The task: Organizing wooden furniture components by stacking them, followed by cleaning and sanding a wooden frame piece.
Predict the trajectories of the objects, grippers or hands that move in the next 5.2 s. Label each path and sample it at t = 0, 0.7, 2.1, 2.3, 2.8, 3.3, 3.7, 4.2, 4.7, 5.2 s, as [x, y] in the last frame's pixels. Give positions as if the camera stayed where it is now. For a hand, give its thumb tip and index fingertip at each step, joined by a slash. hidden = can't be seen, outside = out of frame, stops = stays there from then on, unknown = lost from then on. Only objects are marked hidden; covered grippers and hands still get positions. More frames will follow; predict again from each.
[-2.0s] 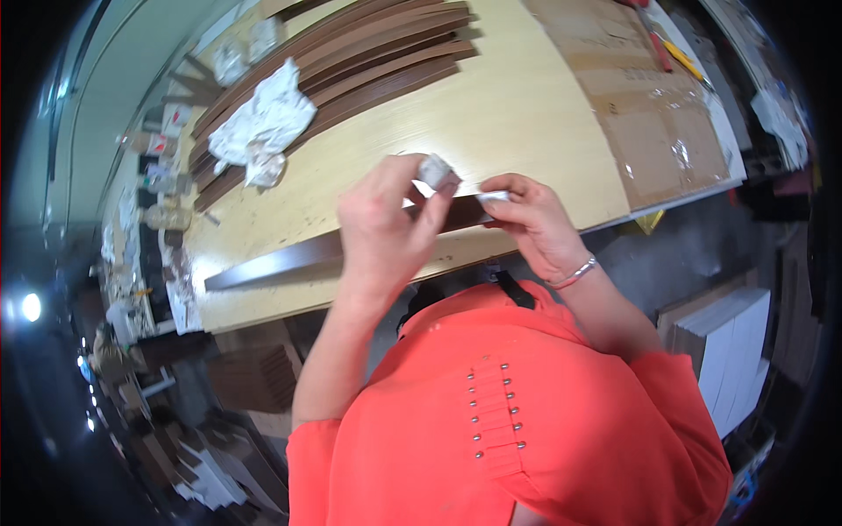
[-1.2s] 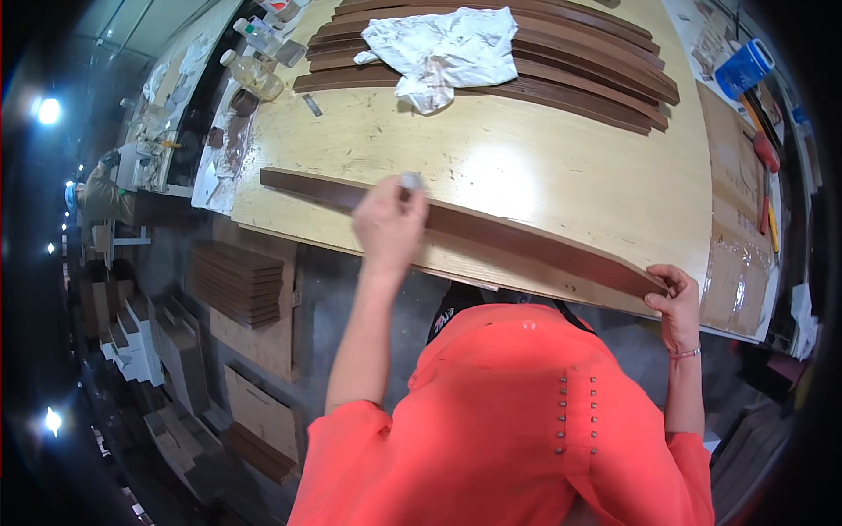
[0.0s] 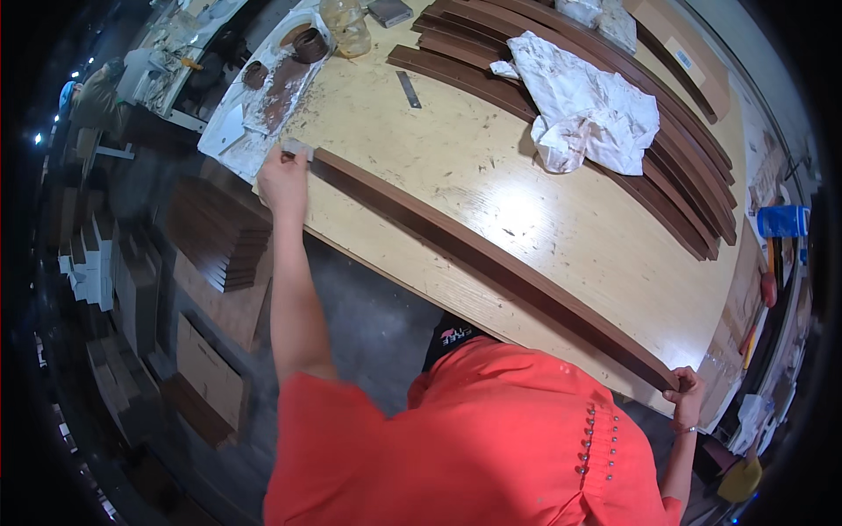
small gray sanding block: [297, 149] [411, 213] [451, 233] [455, 241] [422, 219] [437, 237] [464, 254] [293, 122] [299, 137] hidden
long brown wooden rail: [500, 263] [510, 262] [515, 263] [509, 260] [506, 264] [507, 265] [504, 267] [501, 272] [522, 283] [588, 290]
stained white cloth: [585, 105] [585, 105] [585, 105] [585, 105] [585, 105] [585, 105] [585, 105] [585, 105] [589, 113] [711, 364]
left hand: [307, 152]/[296, 155] [417, 219]/[404, 206] [457, 245]/[447, 230] [449, 243]/[443, 230] [419, 226]/[408, 211] [434, 242]/[421, 226] [456, 263]/[456, 246] [286, 143]/[294, 120] [578, 144]/[579, 117] [688, 373]/[721, 362]
right hand: [664, 400]/[674, 379] [670, 395]/[670, 376] [672, 382]/[668, 372] [672, 382]/[669, 369] [676, 386]/[671, 372] [675, 382]/[672, 367] [672, 380]/[670, 365] [671, 375]/[672, 360] [668, 370]/[668, 358] [704, 359]/[699, 340]

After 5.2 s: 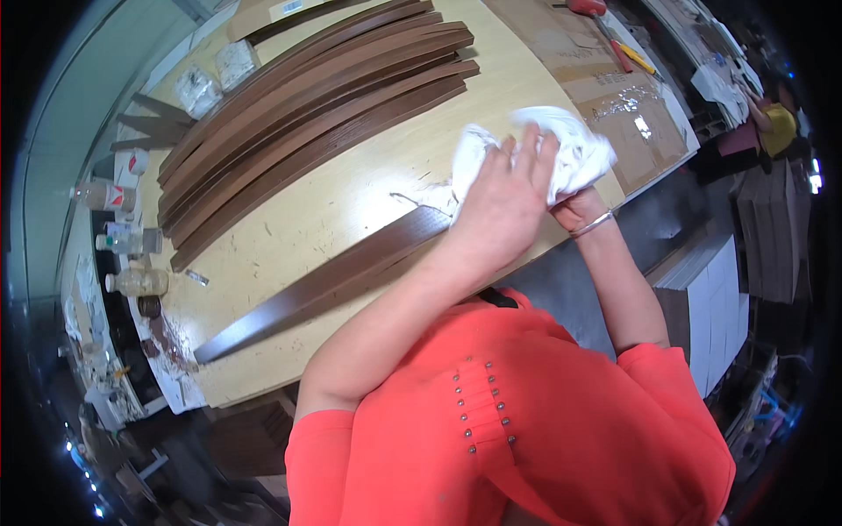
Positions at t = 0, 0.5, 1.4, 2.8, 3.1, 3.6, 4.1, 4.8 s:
long brown wooden rail: [375, 254] [385, 241] [395, 233] [473, 226] [357, 290] [416, 252] [411, 280] [381, 295]
stained white cloth: [533, 158] [259, 314] [240, 314] [440, 221] [436, 238] [327, 274] [340, 287] [222, 340]
left hand: [529, 192]/[544, 141] [247, 343]/[224, 318] [254, 327]/[234, 306] [445, 216]/[439, 202] [513, 239]/[529, 187] [387, 274]/[360, 241] [368, 301]/[363, 275] [236, 357]/[223, 348]
right hand: [556, 148]/[536, 140] [521, 157]/[521, 165] [527, 146]/[514, 158] [543, 211]/[565, 148] [554, 206]/[571, 147] [565, 203]/[560, 165] [580, 250]/[565, 210] [579, 290]/[582, 258]

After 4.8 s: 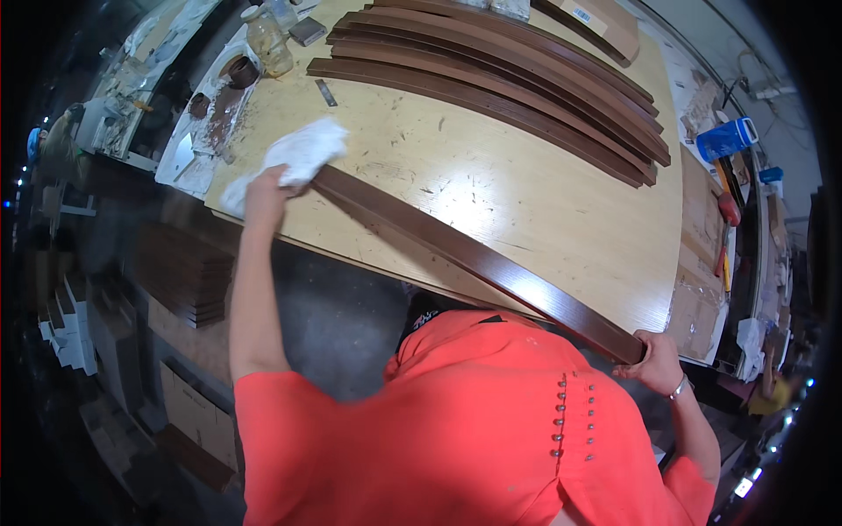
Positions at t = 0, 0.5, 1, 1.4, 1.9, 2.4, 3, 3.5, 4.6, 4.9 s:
long brown wooden rail: [474, 258] [449, 223] [502, 259] [506, 263] [502, 261] [499, 260] [497, 279] [495, 257] [575, 213] [596, 209]
stained white cloth: [292, 160] [521, 245] [291, 171] [312, 178] [286, 175] [411, 190] [432, 218] [388, 139] [581, 204] [593, 207]
left hand: [289, 186]/[286, 167] [565, 289]/[595, 264] [278, 189]/[279, 165] [312, 198]/[305, 176] [286, 183]/[277, 168] [412, 196]/[409, 170] [444, 239]/[453, 210] [413, 170]/[407, 136] [604, 146]/[604, 151] [618, 163]/[615, 163]
right hand: [618, 374]/[633, 355] [665, 318]/[674, 309] [649, 325]/[657, 314] [643, 332]/[651, 325] [625, 343]/[638, 328] [614, 378]/[606, 356] [600, 382]/[598, 361] [581, 373]/[584, 360] [691, 280]/[638, 295] [629, 324]/[636, 303]

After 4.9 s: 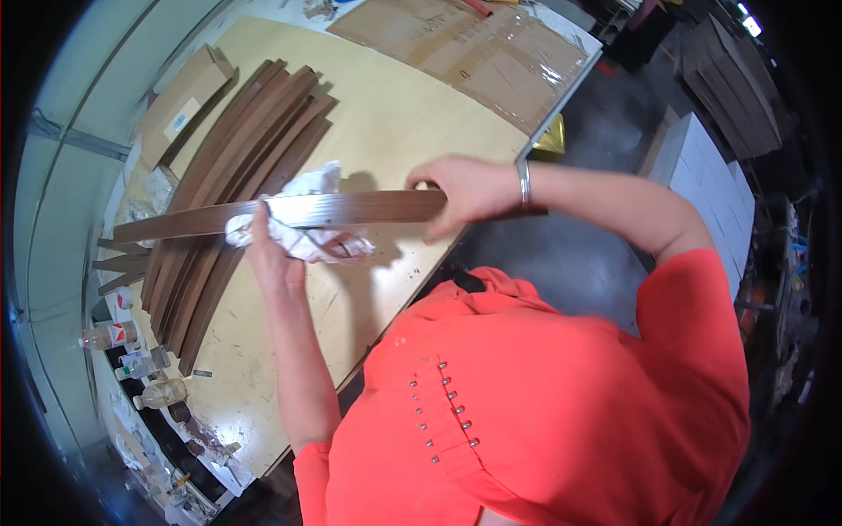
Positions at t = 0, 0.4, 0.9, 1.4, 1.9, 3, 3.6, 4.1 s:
long brown wooden rail: [322, 208] [355, 128] [400, 72] [416, 86] [341, 90] stops
stained white cloth: [303, 233] [371, 236] [341, 262] [340, 269] [295, 327] [258, 393] [227, 388] [289, 272]
long brown wooden rail: [233, 256] [233, 256] [233, 256] [233, 256] [233, 256] [233, 256] [242, 263] [234, 310]
left hand: [259, 203]/[268, 194] [360, 220]/[355, 215] [326, 258]/[318, 250] [323, 264]/[312, 257] [267, 325]/[259, 320] [255, 393]/[252, 394] [220, 377]/[224, 391] [255, 314]/[253, 305]
right hand: [427, 231]/[419, 201] [473, 215]/[469, 188] [470, 137]/[477, 124] [449, 165]/[448, 140] [418, 253]/[411, 245] [334, 200]/[308, 183] [314, 191]/[292, 169] [303, 217]/[317, 214]

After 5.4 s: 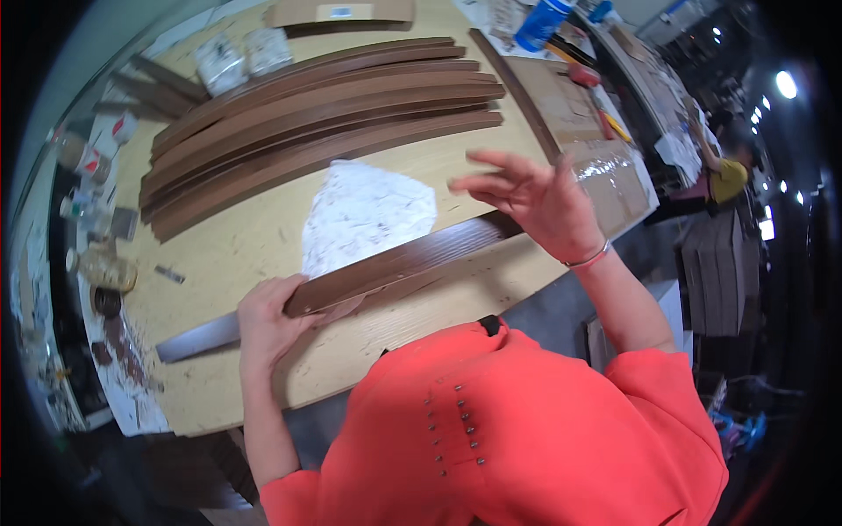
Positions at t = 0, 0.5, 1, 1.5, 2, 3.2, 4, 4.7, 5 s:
small gray sanding block: [154, 384] [154, 384] [160, 389] [201, 362] [189, 355] [293, 357] [134, 393] [122, 383] [206, 377]
long brown wooden rail: [388, 267] [355, 290] [337, 305] [346, 308] [347, 309] [348, 267] [339, 317] [341, 323] [346, 321]
left hand: [320, 318]/[306, 284] [344, 319]/[326, 287] [157, 395]/[149, 380] [201, 365]/[192, 363] [191, 358]/[185, 359] [303, 360]/[284, 363] [138, 391]/[132, 393] [121, 382]/[119, 383] [203, 376]/[190, 375]
right hand: [568, 148]/[471, 155] [573, 232]/[571, 208] [572, 263]/[571, 251] [574, 277]/[578, 265] [569, 278]/[575, 266] [513, 233]/[517, 226] [565, 289]/[568, 280] [569, 282]/[571, 275] [571, 283]/[572, 276]

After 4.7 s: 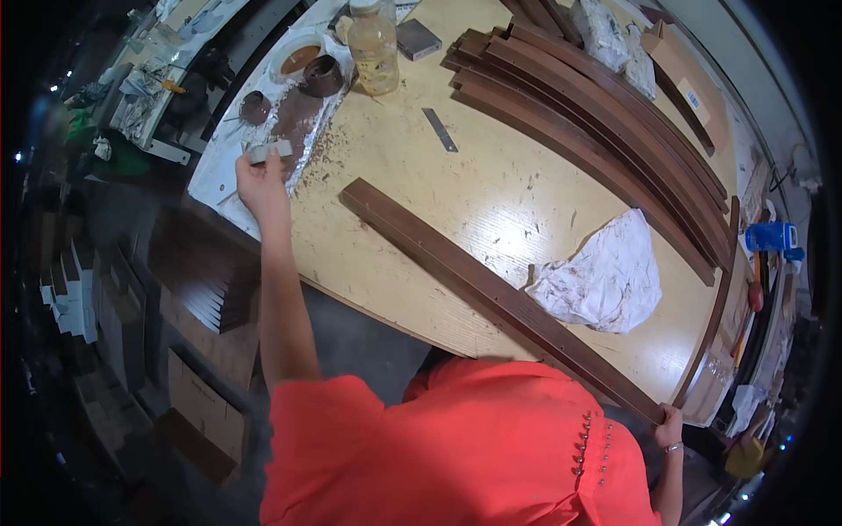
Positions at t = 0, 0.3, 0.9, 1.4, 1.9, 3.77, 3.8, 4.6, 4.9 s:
small gray sanding block: [270, 151] [403, 248] [330, 186] [443, 258] [528, 351] [625, 456] [622, 450] [679, 453] [670, 445]
long brown wooden rail: [510, 305] [510, 306] [506, 296] [514, 304] [524, 323] [613, 427] [614, 426] [657, 435] [661, 437]
left hand: [273, 150]/[265, 148] [404, 245]/[392, 231] [337, 191]/[331, 187] [450, 262]/[441, 255] [532, 354]/[527, 344] [624, 450]/[627, 450] [625, 448]/[628, 448] [677, 454]/[684, 450] [668, 444]/[672, 444]
right hand: [652, 424]/[658, 421] [649, 426]/[654, 422] [651, 422]/[657, 418] [646, 428]/[652, 423] [629, 436]/[637, 424] [636, 431]/[629, 438] [636, 431]/[629, 438] [661, 444]/[670, 428] [660, 448]/[670, 432]

